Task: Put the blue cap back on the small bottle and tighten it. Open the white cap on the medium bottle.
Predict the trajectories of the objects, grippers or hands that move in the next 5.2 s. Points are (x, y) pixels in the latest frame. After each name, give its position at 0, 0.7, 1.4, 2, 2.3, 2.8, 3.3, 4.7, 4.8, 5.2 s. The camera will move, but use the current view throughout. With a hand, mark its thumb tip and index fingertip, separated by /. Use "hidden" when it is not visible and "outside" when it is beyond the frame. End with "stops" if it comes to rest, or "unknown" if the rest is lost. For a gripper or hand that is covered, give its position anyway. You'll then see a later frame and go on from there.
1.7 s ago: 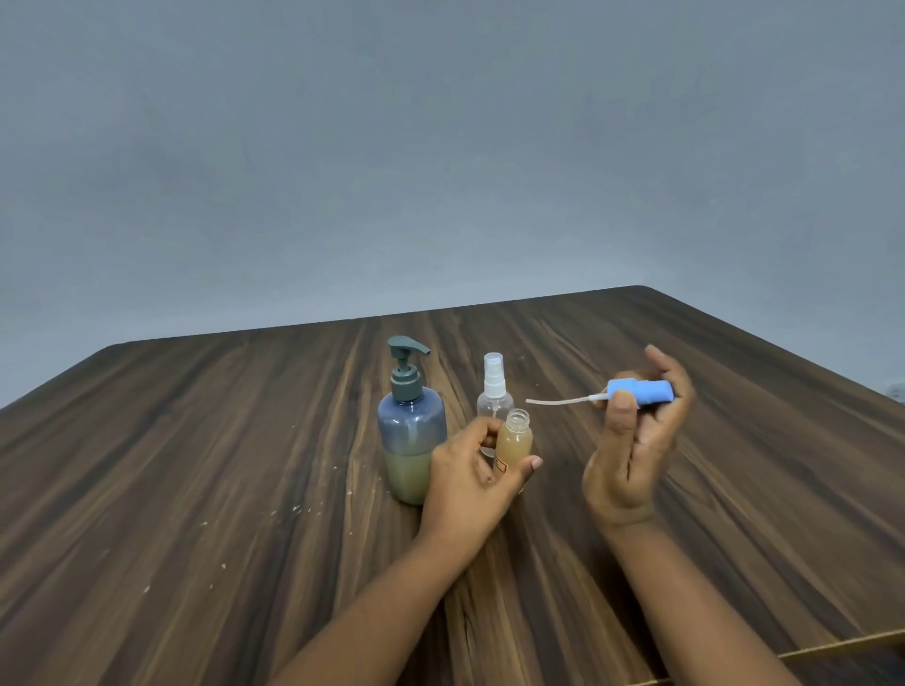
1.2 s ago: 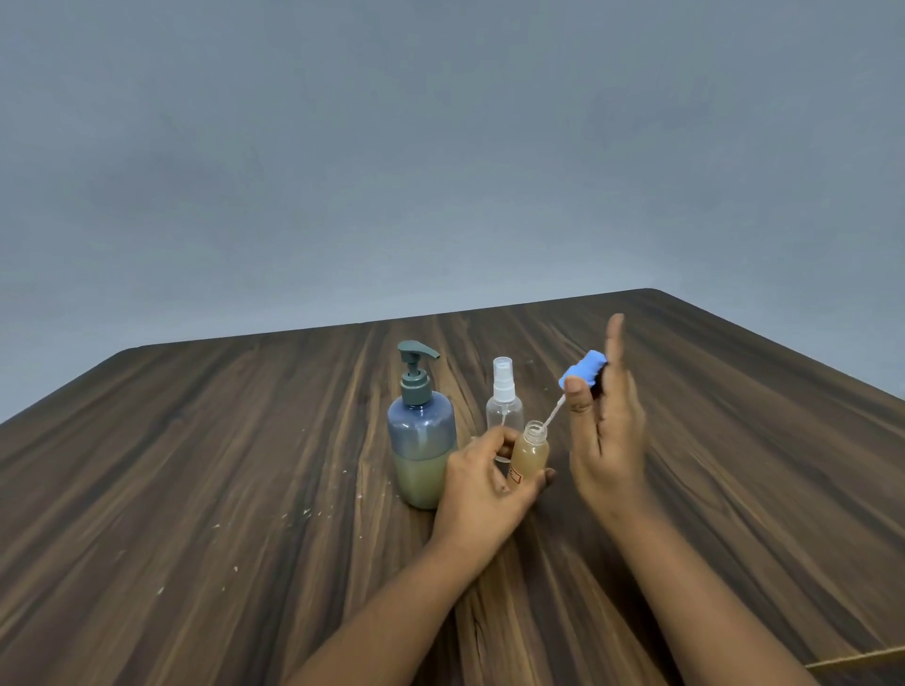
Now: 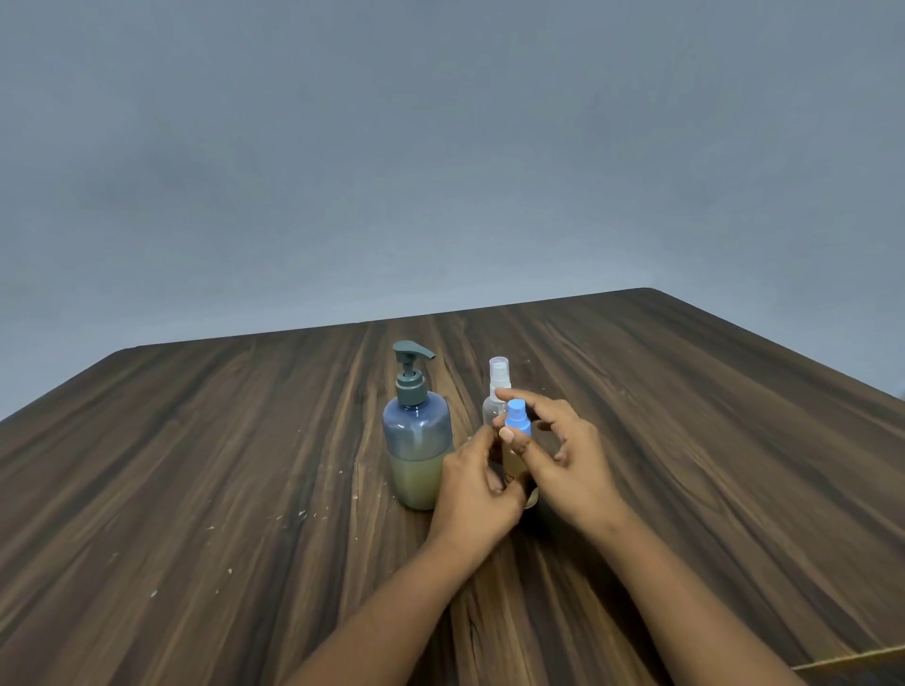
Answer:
blue spray cap with tube: (518, 417) (518, 421) (518, 420) (521, 420) (522, 423) (539, 402) (527, 370) (524, 356) stops
small bottle of yellow liquid: (515, 461) (517, 467) (518, 466) (521, 466) (521, 470) (538, 449) (523, 408) (526, 390) stops
medium clear bottle: (492, 414) (492, 414) (492, 414) (492, 414) (492, 414) (492, 414) (492, 414) (519, 456) stops
white spray cap with tube: (499, 378) (499, 378) (499, 378) (499, 378) (499, 378) (499, 378) (499, 378) (519, 394) (520, 395) (535, 393)
left hand: (517, 473)/(529, 438) (519, 471)/(518, 455) (529, 471)/(523, 455) (522, 475)/(518, 456) (523, 477)/(515, 461) (550, 489)/(535, 429) (539, 481)/(529, 442) (544, 463)/(519, 452) stops
right hand: (503, 428)/(493, 390) (492, 438)/(522, 373) (498, 432)/(533, 370) (506, 432)/(530, 368) (504, 437)/(524, 378) (532, 450)/(542, 435) (523, 416)/(541, 398) (511, 406)/(517, 363) (514, 399)/(526, 347) (506, 403)/(533, 344)

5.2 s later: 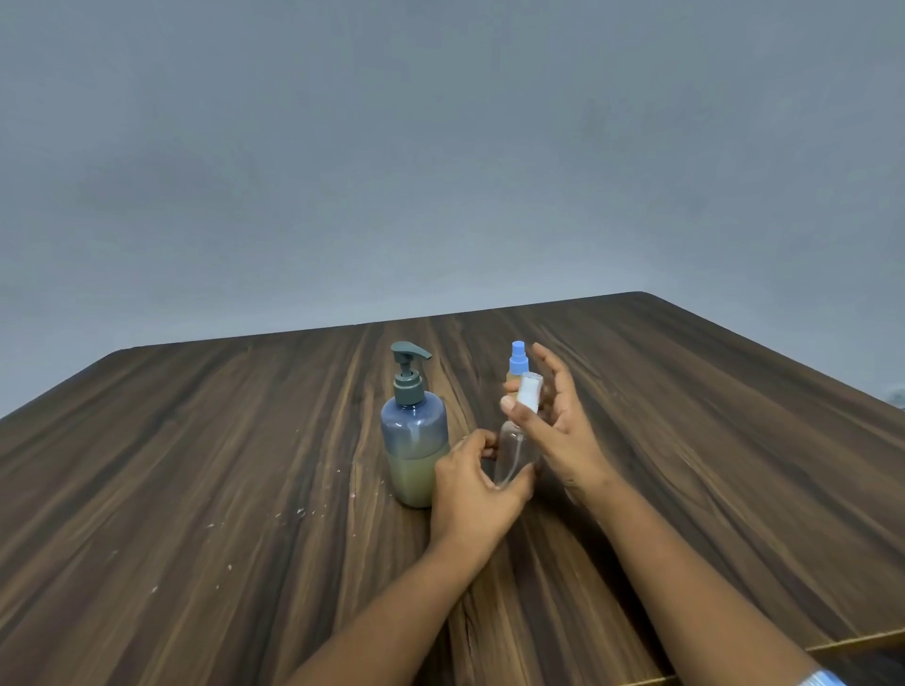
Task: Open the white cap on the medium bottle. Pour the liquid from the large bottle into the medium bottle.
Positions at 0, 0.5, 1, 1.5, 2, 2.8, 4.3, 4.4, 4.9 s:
medium clear bottle: (513, 451) (512, 453) (515, 453) (520, 452) (522, 454) (514, 425) (497, 384) (492, 383) (484, 387)
white spray cap with tube: (529, 393) (513, 392) (527, 385) (619, 385) (563, 408) (558, 363) stops
large blue pump bottle: (414, 440) (414, 440) (414, 440) (414, 440) (414, 440) (414, 440) (442, 430) stops
left hand: (538, 466)/(516, 449) (532, 460)/(511, 451) (535, 464)/(515, 449) (539, 463)/(517, 453) (545, 469)/(521, 456) (532, 443)/(518, 414) (486, 420)/(425, 330) (479, 415)/(426, 330) (479, 410)/(427, 336)
right hand: (501, 403)/(527, 345) (504, 407)/(533, 354) (524, 389)/(535, 349) (611, 379)/(636, 386) (560, 413)/(558, 396) (514, 430)/(506, 420) (504, 410)/(518, 364) (498, 413)/(518, 358) (488, 420)/(507, 363)

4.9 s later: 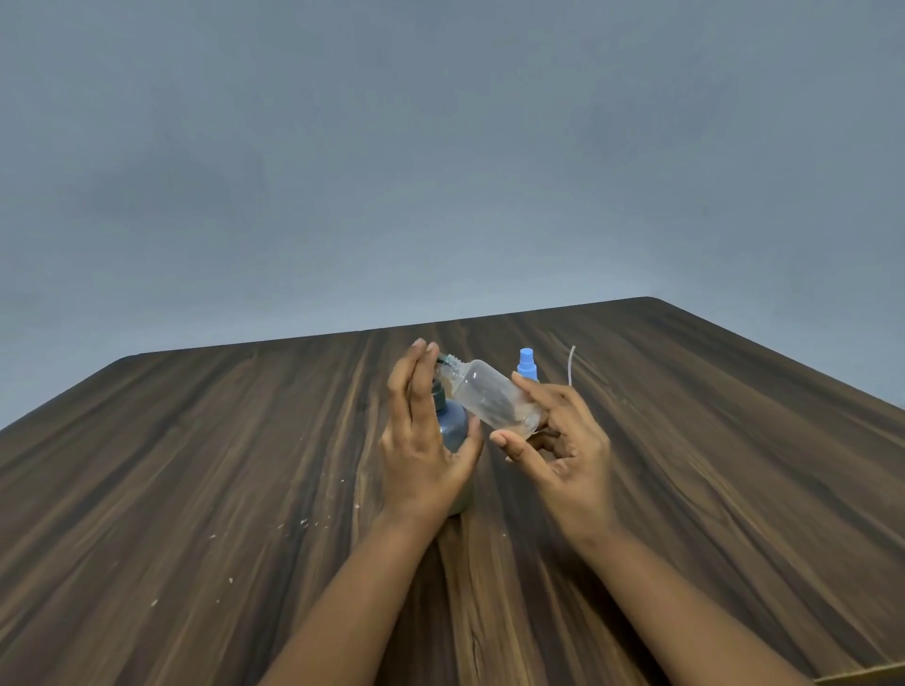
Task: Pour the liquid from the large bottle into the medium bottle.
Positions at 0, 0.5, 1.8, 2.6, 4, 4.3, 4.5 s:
medium clear bottle: (492, 396) (495, 398) (494, 408) stops
right hand: (496, 430)/(516, 371) (494, 429)/(518, 373) (487, 436)/(512, 387) (489, 435)/(509, 391) stops

